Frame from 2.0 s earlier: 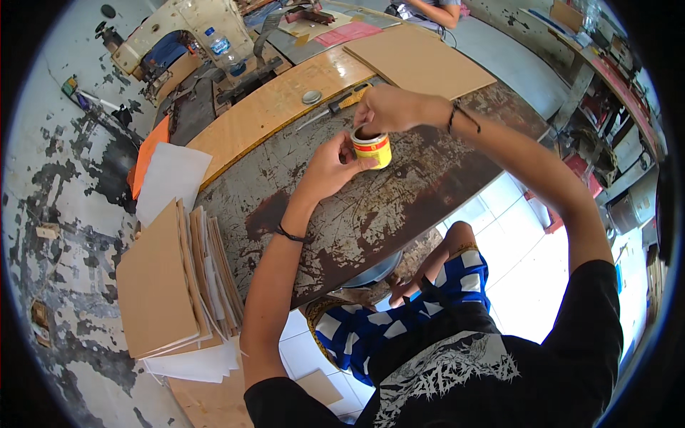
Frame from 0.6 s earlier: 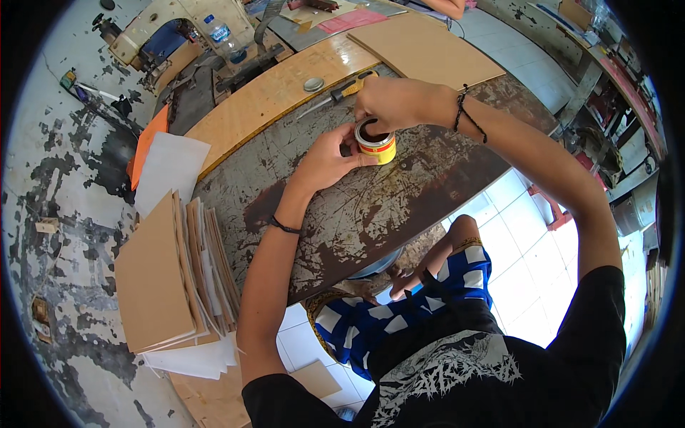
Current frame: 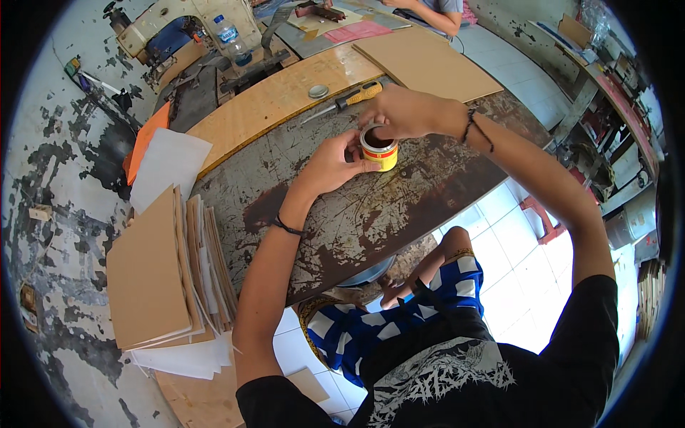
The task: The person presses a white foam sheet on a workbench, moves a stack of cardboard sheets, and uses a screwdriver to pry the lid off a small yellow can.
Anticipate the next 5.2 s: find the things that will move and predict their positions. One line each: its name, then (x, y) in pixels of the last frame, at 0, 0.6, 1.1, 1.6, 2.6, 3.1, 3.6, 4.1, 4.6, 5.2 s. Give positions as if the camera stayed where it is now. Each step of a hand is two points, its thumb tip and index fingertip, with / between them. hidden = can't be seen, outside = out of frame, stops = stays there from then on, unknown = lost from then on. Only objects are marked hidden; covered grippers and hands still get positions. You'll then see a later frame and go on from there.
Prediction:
small yellow can: (379, 149) (387, 147) (386, 136) (387, 139) (389, 134) (388, 137) (390, 138) (389, 138) (379, 140) (379, 138)
left hand: (379, 170)/(372, 146) (397, 164)/(366, 147) (401, 160)/(371, 137) (397, 164)/(373, 142) (389, 157)/(377, 128) (398, 159)/(377, 133) (402, 162)/(379, 132) (399, 160)/(382, 127) (385, 167)/(371, 135) (388, 164)/(372, 134)
right hand: (378, 133)/(375, 125) (382, 132)/(382, 131) (376, 154)/(375, 143) (375, 157)/(377, 143) (380, 153)/(381, 128) (399, 157)/(389, 132) (400, 157)/(387, 132) (400, 157)/(385, 132) (392, 161)/(378, 132) (390, 158)/(377, 130)

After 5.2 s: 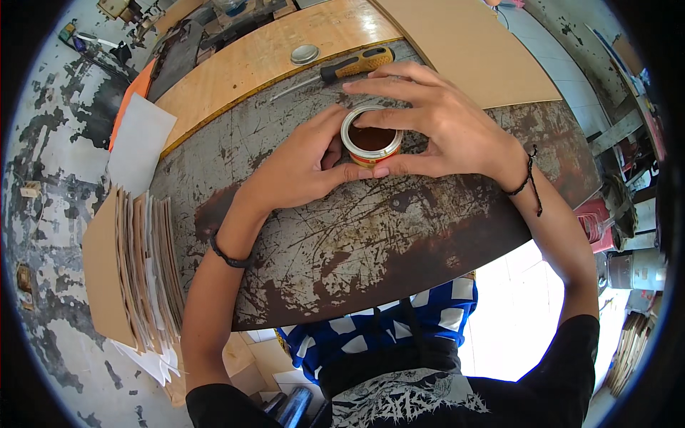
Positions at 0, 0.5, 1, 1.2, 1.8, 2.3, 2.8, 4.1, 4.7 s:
left hand: (378, 178)/(365, 125) (373, 177)/(365, 120) (359, 181)/(339, 126) (205, 418)/(300, 379) outside outside outside/(394, 407) (384, 174)/(358, 113) (388, 171)/(358, 113)

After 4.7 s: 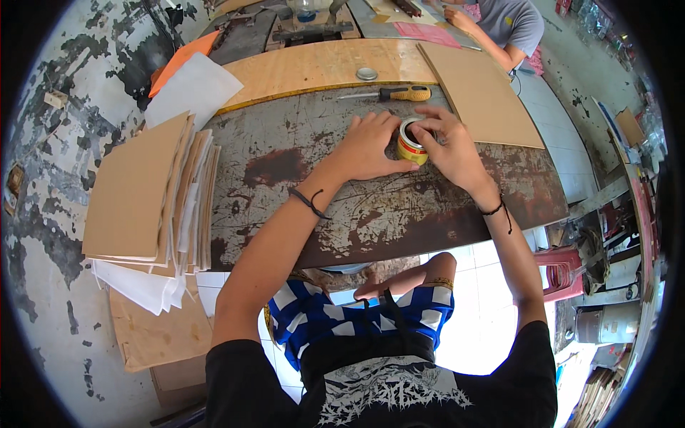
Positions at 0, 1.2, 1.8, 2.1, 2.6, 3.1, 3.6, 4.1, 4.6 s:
right hand: (418, 131)/(415, 125) (432, 120)/(423, 129) (402, 130)/(405, 127) (406, 135)/(405, 128) (407, 135)/(403, 131) (406, 136)/(401, 132) stops

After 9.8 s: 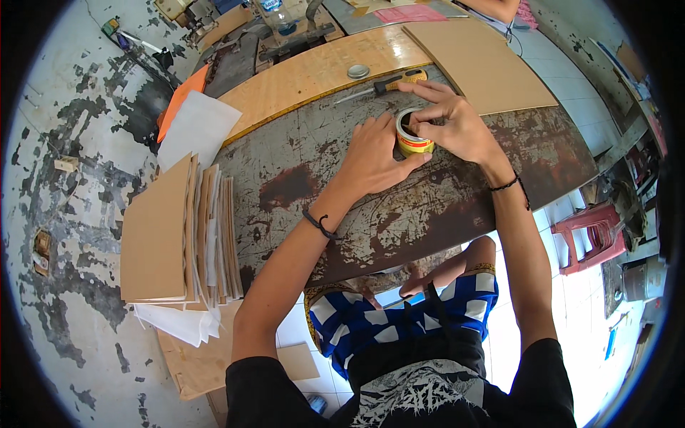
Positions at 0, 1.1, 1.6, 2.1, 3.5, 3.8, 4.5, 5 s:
small yellow can: (414, 133) (408, 140) (412, 139) (398, 140) (409, 150) stops
left hand: (425, 158)/(405, 132) (416, 169)/(403, 133) (400, 144)/(397, 111) (405, 147)/(394, 99) (404, 121)/(404, 115) (318, 79)/(329, 85) (305, 92)/(301, 90) (305, 89)/(302, 86)
right hand: (418, 129)/(408, 119) (432, 128)/(420, 121) (436, 121)/(420, 119) (433, 114)/(415, 112) (435, 120)/(410, 114) (458, 98)/(428, 93) (396, 102)/(390, 99) (397, 102)/(391, 100)

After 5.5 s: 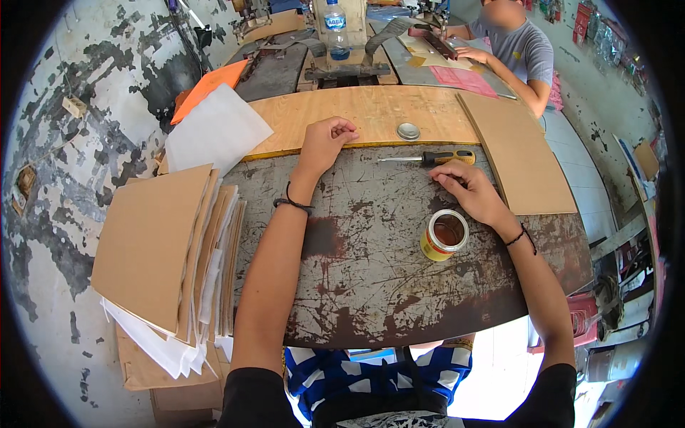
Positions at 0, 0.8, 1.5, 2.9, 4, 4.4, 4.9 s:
right hand: (440, 179)/(432, 174) (442, 180)/(433, 175) (437, 184)/(442, 184) (437, 184)/(441, 188) (440, 185)/(446, 192) stops

